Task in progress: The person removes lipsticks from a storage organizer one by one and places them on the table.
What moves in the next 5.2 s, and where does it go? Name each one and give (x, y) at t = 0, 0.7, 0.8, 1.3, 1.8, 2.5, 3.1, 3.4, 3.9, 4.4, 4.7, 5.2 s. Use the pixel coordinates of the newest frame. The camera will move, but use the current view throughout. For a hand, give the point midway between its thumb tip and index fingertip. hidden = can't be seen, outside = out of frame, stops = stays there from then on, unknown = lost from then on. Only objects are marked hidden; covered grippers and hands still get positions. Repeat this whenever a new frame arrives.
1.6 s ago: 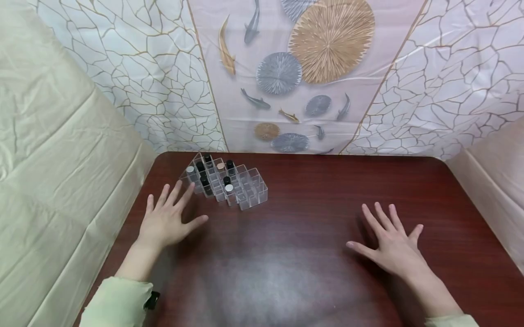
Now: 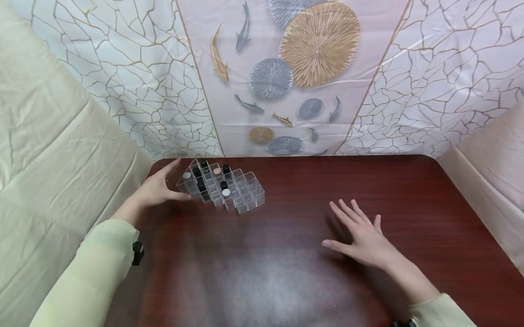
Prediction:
clear plastic lipstick organizer: (222, 187) (222, 187) (222, 187) (222, 187) (225, 188) (234, 191) (251, 193) (259, 194) (267, 194) (278, 194) stops
silver lipstick: (188, 180) (188, 180) (188, 180) (188, 180) (189, 181) (196, 187) (213, 192) (221, 194) (230, 195) (240, 195) (244, 196) (245, 196)
black lipstick: (197, 173) (197, 173) (197, 173) (197, 173) (198, 174) (205, 180) (221, 184) (229, 185) (237, 186) (248, 186) stops
black lipstick: (204, 164) (204, 164) (204, 164) (204, 164) (204, 166) (209, 170) (224, 173) (232, 174) (240, 175) (249, 175) (253, 175) (254, 176)
left hand: (192, 177) (196, 181) (198, 180) (199, 179) (200, 180) (207, 185) (223, 190) (231, 191) (240, 192) (251, 192) (254, 193) (248, 190)
right hand: (331, 221) (310, 225) unknown

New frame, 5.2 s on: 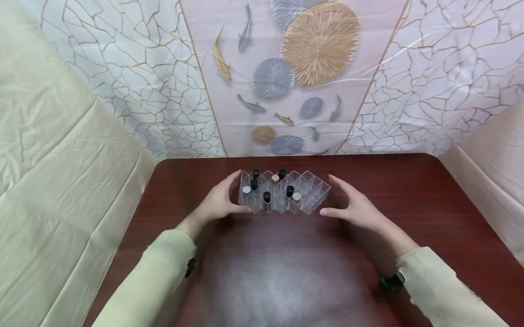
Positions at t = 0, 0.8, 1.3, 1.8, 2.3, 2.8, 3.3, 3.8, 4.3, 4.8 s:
right hand: (329, 193) (325, 193) (321, 190) stops

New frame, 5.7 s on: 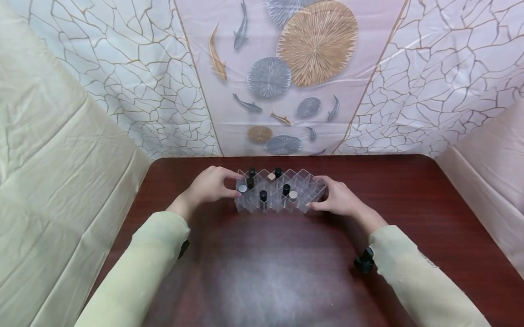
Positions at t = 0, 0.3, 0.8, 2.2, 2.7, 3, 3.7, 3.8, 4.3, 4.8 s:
silver lipstick: (243, 193) (243, 193) (244, 193) (242, 186) (240, 180) (235, 178) (222, 197) (222, 201) (218, 217) (213, 226)
left hand: (248, 186) (249, 187) (250, 188) (249, 179) (246, 173) (241, 171) (228, 189) (227, 194) (222, 209) (218, 219)

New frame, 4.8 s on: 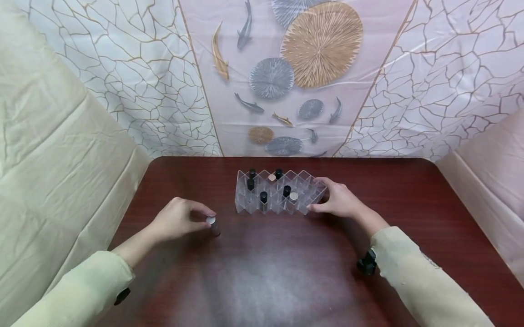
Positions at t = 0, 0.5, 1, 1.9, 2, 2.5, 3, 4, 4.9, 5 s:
left hand: (218, 220) (212, 224) (213, 226) (232, 190) (235, 186) (245, 174) (252, 175) (257, 183) (259, 180) (259, 178)

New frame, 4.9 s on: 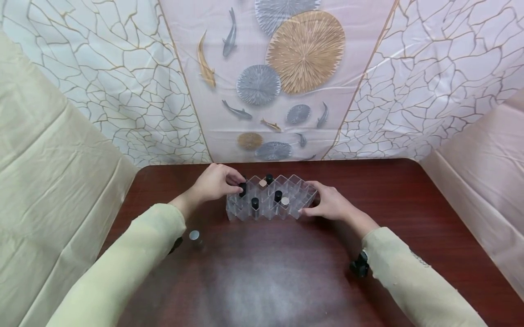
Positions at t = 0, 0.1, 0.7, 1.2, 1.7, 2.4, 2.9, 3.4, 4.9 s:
black lipstick: (242, 190) (243, 188) (237, 183) (227, 198) (224, 214) (223, 231) (224, 237) stops
left hand: (249, 186) (249, 184) (242, 175) (233, 190) (229, 207) (229, 225) (229, 231) (226, 232) (242, 185)

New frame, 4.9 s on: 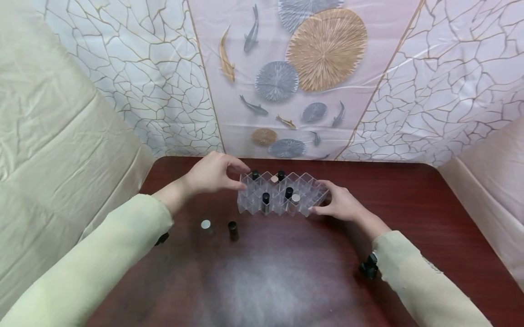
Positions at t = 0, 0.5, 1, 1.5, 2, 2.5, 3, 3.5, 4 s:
left hand: (255, 180) (256, 164) (258, 162) (258, 164) (261, 170) (262, 174) (262, 173) (260, 166) (256, 160)

